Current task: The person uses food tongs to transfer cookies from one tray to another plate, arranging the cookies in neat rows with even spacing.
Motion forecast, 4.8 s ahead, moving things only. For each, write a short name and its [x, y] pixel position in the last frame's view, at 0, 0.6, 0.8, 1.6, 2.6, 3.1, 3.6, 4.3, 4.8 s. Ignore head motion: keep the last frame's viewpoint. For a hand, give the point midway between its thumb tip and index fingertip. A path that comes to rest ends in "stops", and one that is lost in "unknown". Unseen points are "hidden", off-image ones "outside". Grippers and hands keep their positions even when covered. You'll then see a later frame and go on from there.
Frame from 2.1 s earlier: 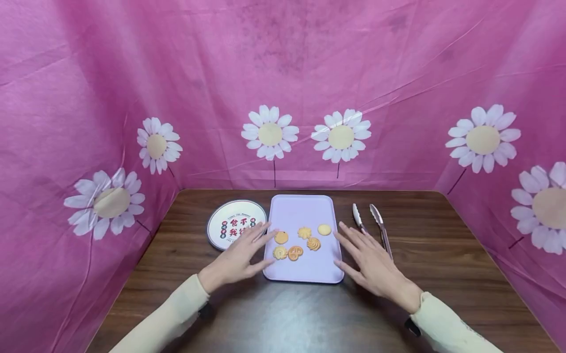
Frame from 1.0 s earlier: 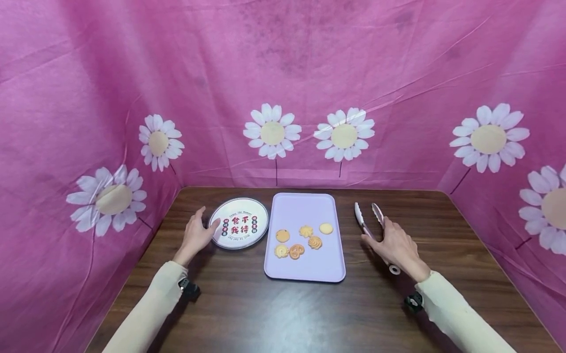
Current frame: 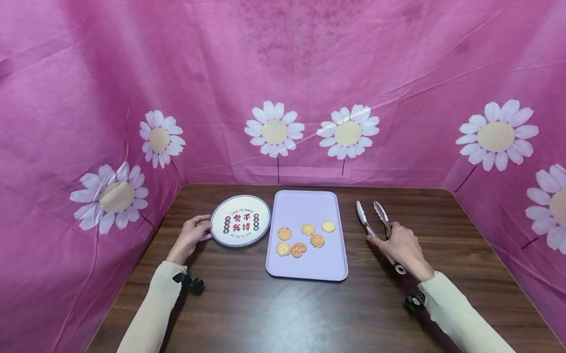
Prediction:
metal tongs with white tips: [379, 229] [379, 228] [380, 227] [371, 226] [364, 231] [363, 229] [363, 229] [354, 222] [338, 214]
pale smooth round cookie: [328, 227] [328, 227] [328, 227] [328, 227] [328, 227] [329, 225] [329, 226] [320, 217] [305, 211]
right hand: [387, 239] [390, 234] [390, 231] [379, 227] [370, 231] [369, 229] [369, 229] [359, 223] [343, 217]

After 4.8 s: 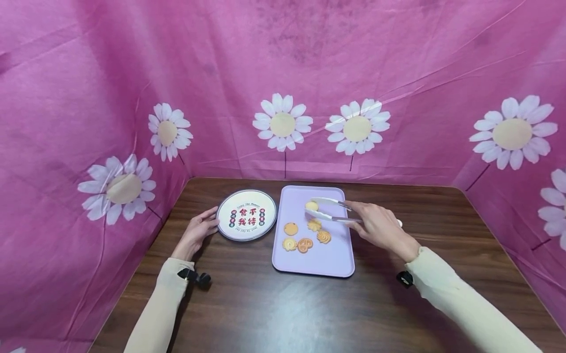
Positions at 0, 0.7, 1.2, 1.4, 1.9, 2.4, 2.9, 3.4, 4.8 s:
metal tongs with white tips: [346, 212] [307, 208] [286, 206] [280, 206] [268, 203] [266, 203] [265, 204] [266, 200] [332, 202]
pale smooth round cookie: [312, 207] [275, 207] [256, 207] [252, 205] [241, 204] [239, 204] stops
right hand: [351, 214] [310, 211] [289, 209] [283, 206] [272, 205] [268, 205] [266, 206] [269, 202] [335, 204]

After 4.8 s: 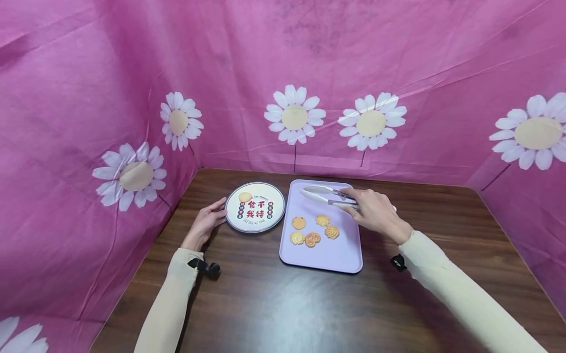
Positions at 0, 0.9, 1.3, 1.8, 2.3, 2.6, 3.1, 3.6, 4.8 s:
metal tongs with white tips: [343, 198] [359, 218] [360, 217] [360, 218] [362, 218] [362, 218] [362, 217] [358, 212] [317, 200]
golden scalloped cookie: [323, 221] [323, 221] [325, 214] [324, 213] [325, 211] [326, 211] [325, 210] [321, 206] [284, 196]
right hand: [347, 201] [363, 220] [363, 219] [367, 220] [368, 220] [369, 220] [368, 219] [362, 214] [321, 202]

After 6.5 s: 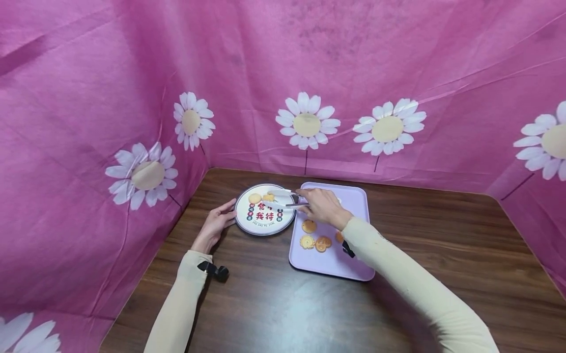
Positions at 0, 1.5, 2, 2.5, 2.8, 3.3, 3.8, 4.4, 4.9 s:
metal tongs with white tips: [296, 200] [314, 204] [331, 215] [351, 226] [361, 234] [375, 244] [383, 249] [388, 251] [389, 251]
right hand: [303, 200] [319, 207] [336, 219] [357, 231] [368, 238] [381, 246] [387, 252] [397, 255] [398, 255]

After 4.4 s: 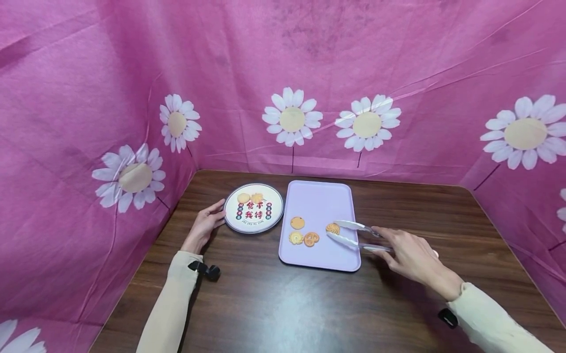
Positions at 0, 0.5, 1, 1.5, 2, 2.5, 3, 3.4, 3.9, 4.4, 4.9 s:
metal tongs with white tips: [373, 239] [373, 239] [373, 238] [364, 225] [344, 213] [325, 202] [308, 196] [301, 196] stops
golden-brown ridged cookie: [333, 229] [333, 228] [333, 228] [325, 216] [307, 208] [291, 198] [276, 195] [272, 197] stops
right hand: [382, 242] [382, 242] [381, 241] [371, 228] [349, 216] [329, 203] [312, 198] [306, 198] [305, 197] [303, 197] [307, 199]

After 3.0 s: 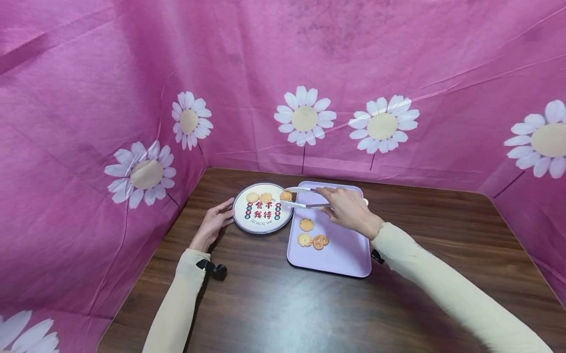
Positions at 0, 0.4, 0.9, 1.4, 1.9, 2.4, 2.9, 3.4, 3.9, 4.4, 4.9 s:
metal tongs with white tips: [318, 198] [312, 198] [310, 197] [308, 196] [312, 199] [325, 203] [341, 217] [350, 231] [348, 240] stops
right hand: [323, 200] [317, 200] [315, 199] [313, 199] [318, 201] [331, 206] [345, 220] [357, 236] [352, 244] [348, 247] [348, 246]

